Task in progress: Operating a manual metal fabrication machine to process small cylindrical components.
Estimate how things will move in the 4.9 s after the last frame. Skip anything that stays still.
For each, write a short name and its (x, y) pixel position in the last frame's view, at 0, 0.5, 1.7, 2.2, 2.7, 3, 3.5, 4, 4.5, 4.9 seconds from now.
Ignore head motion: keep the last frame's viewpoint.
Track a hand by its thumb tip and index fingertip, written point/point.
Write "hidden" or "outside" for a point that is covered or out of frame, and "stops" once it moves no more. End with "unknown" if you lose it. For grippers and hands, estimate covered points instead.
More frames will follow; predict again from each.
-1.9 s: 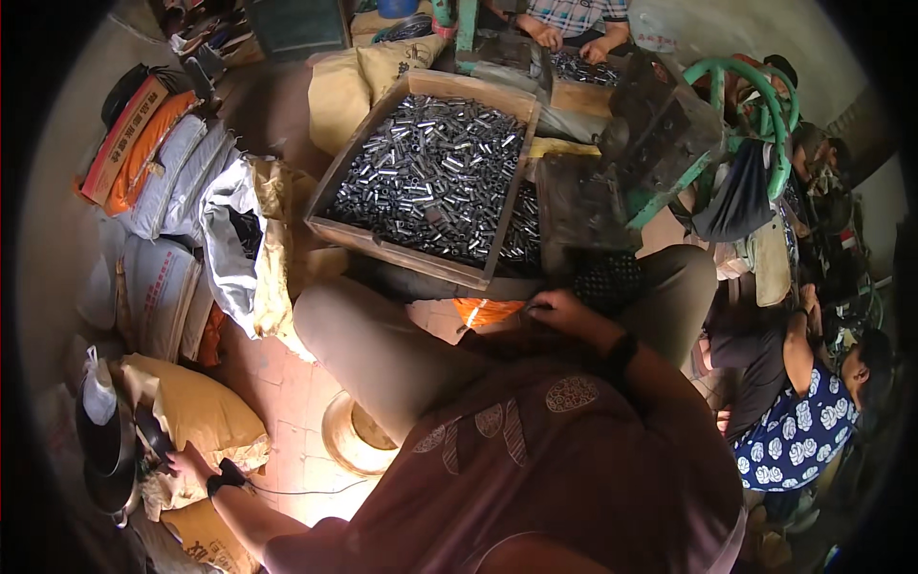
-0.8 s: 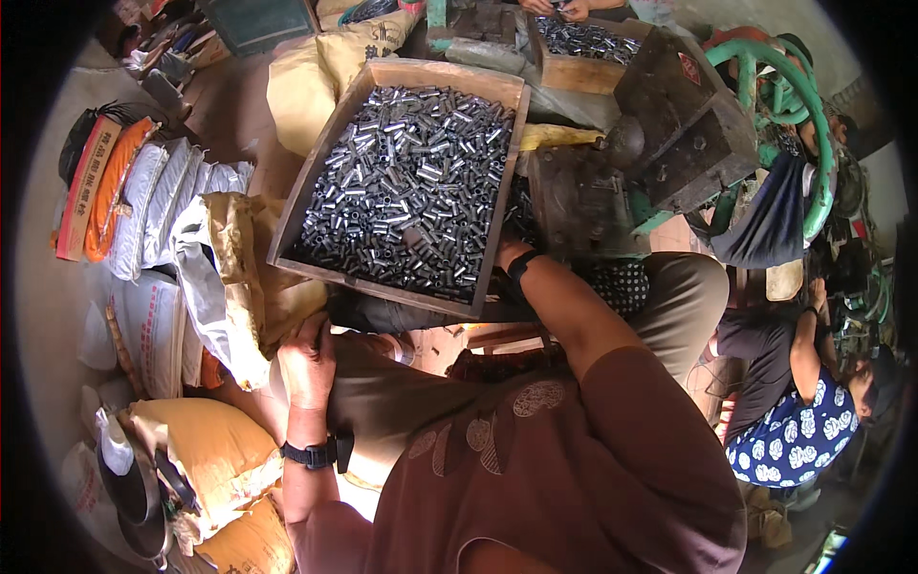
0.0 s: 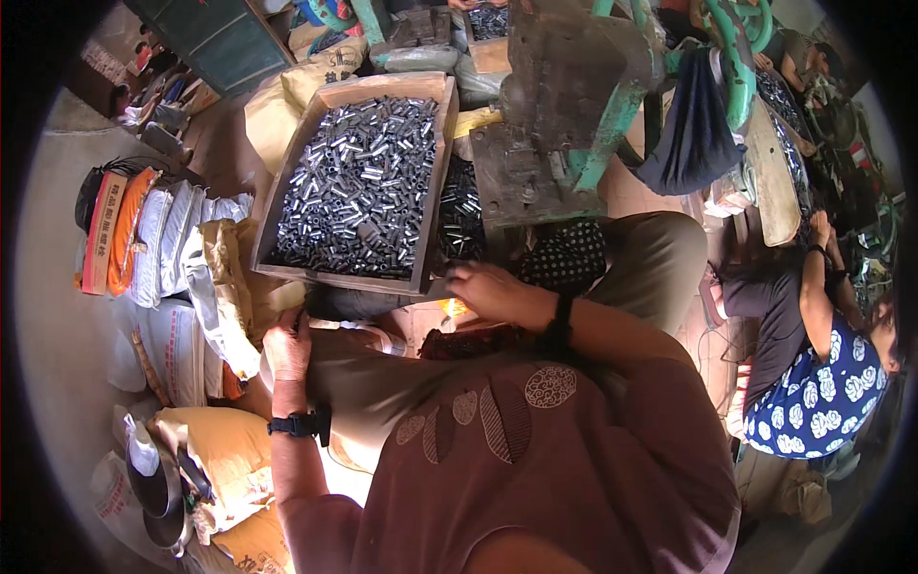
small silver metal cylinder: hidden hidden hidden hidden hidden hidden hidden (412, 202) (455, 209) (478, 212)
left hand: (304, 313)/(301, 305) (465, 336)/(464, 325) (477, 238)/(474, 210) (471, 268)/(467, 253) (480, 272)/(478, 244) (388, 231)/(388, 227) (400, 236)/(400, 227) (395, 231)/(387, 223) (432, 212)/(432, 210) (452, 211)/(451, 208)
right hand: (467, 296)/(459, 287) (491, 302)/(488, 295) (511, 283)/(507, 276) (512, 278)/(507, 268) (513, 266)/(510, 257) (460, 221)/(458, 216) (420, 169)/(399, 159) (414, 208)/(410, 198) (471, 207)/(464, 200) (484, 220)/(473, 198)

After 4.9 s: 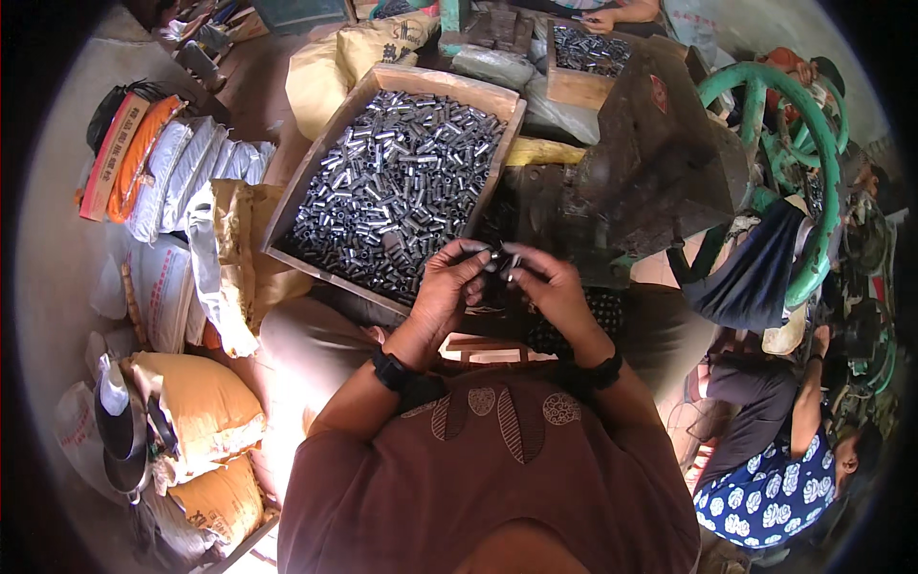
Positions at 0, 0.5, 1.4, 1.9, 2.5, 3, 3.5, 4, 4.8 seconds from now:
small silver metal cylinder: (511, 264) (491, 260) (428, 223) (467, 238) (520, 260) (584, 267) (576, 272) (575, 284) (554, 208)
left hand: (485, 256)/(485, 253) (474, 260)/(474, 257) (402, 237)/(404, 231) (419, 248)/(410, 240) (502, 256)/(505, 250) (568, 266)/(574, 258) (560, 276)/(561, 265) (561, 286)/(557, 277) (551, 208)/(548, 205)
right hand: (514, 273)/(509, 247) (510, 254)/(504, 252) (436, 225)/(437, 217) (426, 222)/(427, 215) (529, 270)/(531, 258) (601, 270)/(593, 265) (593, 275)/(586, 272) (600, 290)/(600, 283) (793, 245)/(810, 240)

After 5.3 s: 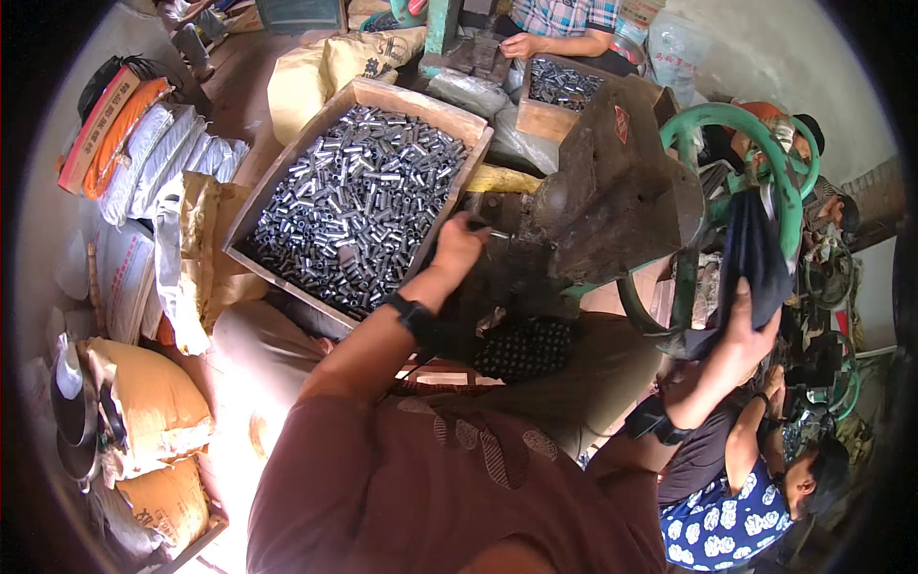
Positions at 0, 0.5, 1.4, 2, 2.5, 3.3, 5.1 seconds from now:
small silver metal cylinder: (498, 232) (510, 235) (475, 235) hidden hidden hidden hidden
small silver metal cylinder: hidden hidden hidden hidden (409, 236) (417, 255) hidden
left hand: (493, 235)/(486, 223) (503, 234)/(504, 232) (474, 239)/(475, 222) (379, 263)/(380, 252) (384, 234)/(383, 239) (401, 259)/(408, 249) (388, 248)/(387, 239)
right hand: (745, 284)/(764, 282) (759, 277)/(772, 275) (761, 287)/(785, 299) (407, 217)/(401, 210) (413, 240)/(415, 226) (430, 252)/(431, 251) (398, 229)/(401, 228)

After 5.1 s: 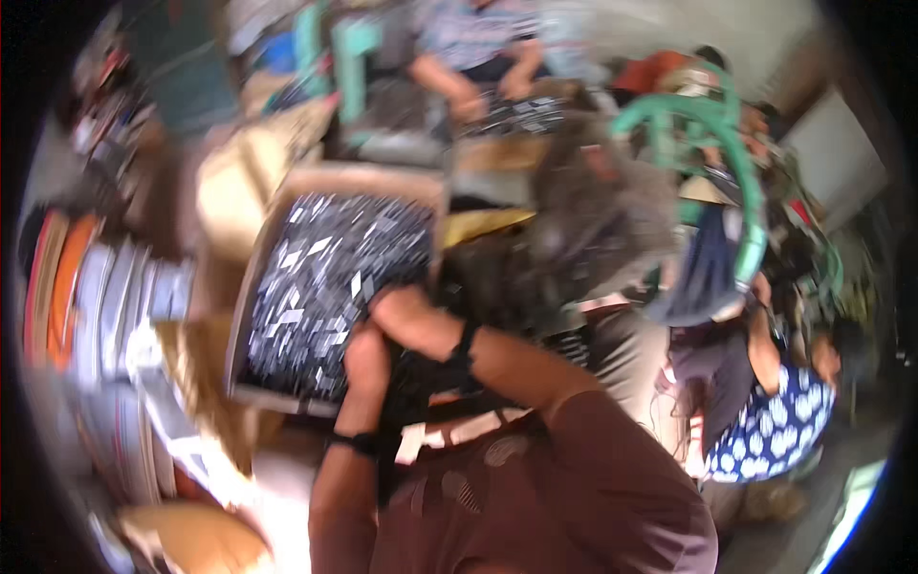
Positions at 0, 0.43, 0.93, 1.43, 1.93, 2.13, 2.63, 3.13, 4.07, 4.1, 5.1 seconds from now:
green press handwheel with dark cloth wrap: (691, 204) (691, 204) (691, 204) (691, 204) (691, 204) (691, 204) (691, 213) (692, 215) (689, 214) (689, 214) (683, 220)
small silver metal cylinder: hidden (378, 328) (505, 337) (540, 344) (543, 359) (553, 368) (485, 281) (498, 276) (483, 276) (485, 273) hidden
left hand: (385, 331)/(381, 322) (372, 326)/(369, 331) (481, 347)/(482, 338) (524, 348)/(524, 343) (533, 360)/(531, 356) (546, 370)/(545, 361) (477, 284)/(475, 283) (495, 275)/(494, 272) (466, 287)/(464, 273) (468, 284)/(466, 272) (447, 309)/(439, 291)
right hand: (387, 308)/(388, 305) (383, 322)/(383, 315) (519, 327)/(512, 330) (554, 337)/(549, 341) (552, 352)/(549, 352) (558, 362)/(553, 364) (685, 294)/(708, 283) (725, 249)/(731, 235) unknown

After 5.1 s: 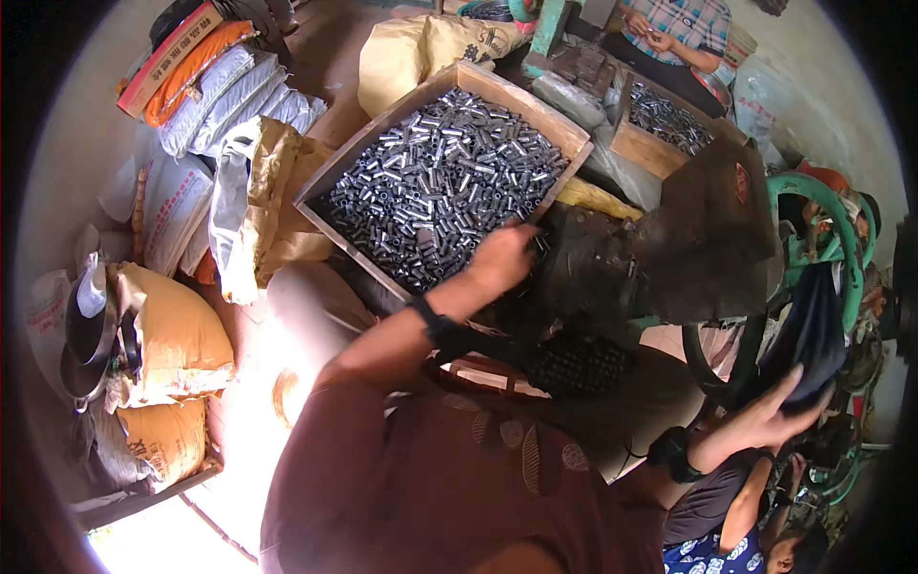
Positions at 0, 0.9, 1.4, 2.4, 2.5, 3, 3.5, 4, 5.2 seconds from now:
small silver metal cylinder: hidden hidden hidden hidden hidden (487, 186) (515, 260) (558, 297) (594, 341)
left hand: (526, 253)/(529, 233) (465, 225)/(464, 224) (475, 240)/(476, 238) (430, 200)/(438, 201) (435, 202)/(439, 201) (454, 237)/(456, 227) (461, 241)/(466, 232) (534, 293)/(540, 284) (585, 335)/(588, 326)
right hand: (801, 376)/(818, 386) (491, 228)/(491, 212) (508, 242)/(508, 241) (478, 209)/(480, 194) (470, 195)/(476, 184) (483, 199)/(489, 187) (522, 254)/(521, 249) (573, 299)/(570, 295) (606, 339)/(601, 334)

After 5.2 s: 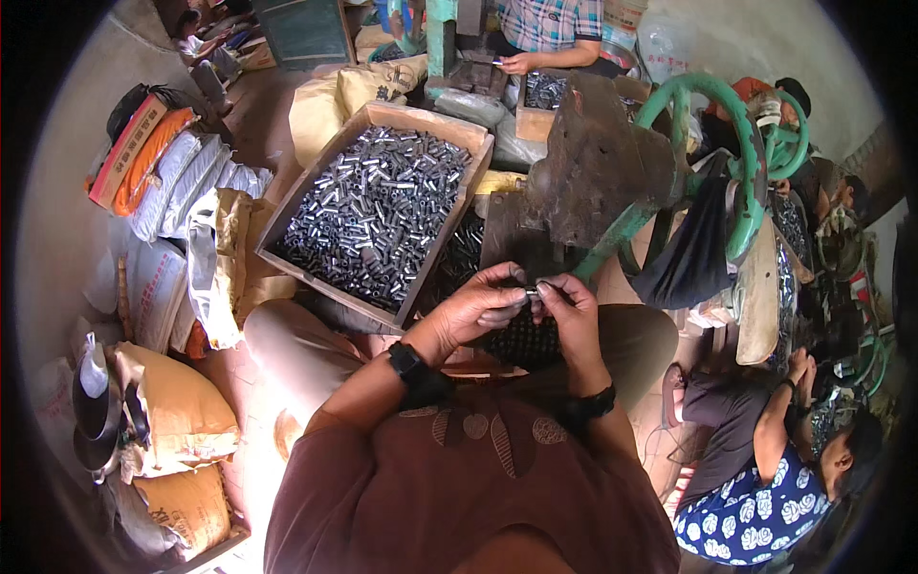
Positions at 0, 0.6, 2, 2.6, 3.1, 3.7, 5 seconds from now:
small silver metal cylinder: (531, 293) (508, 267) (515, 286) (527, 293) (517, 293) (524, 296) (517, 226)
left hand: (517, 287)/(521, 281) (497, 258)/(497, 257) (501, 279)/(503, 276) (497, 285)/(501, 279) (500, 289)/(503, 285) (518, 296)/(514, 292) (509, 224)/(503, 225)
right hand: (542, 288)/(537, 286) (611, 288)/(612, 281) (530, 283)/(529, 293) (543, 288)/(536, 308) (535, 288)/(531, 310) (535, 287)/(531, 312) (710, 255)/(739, 254)

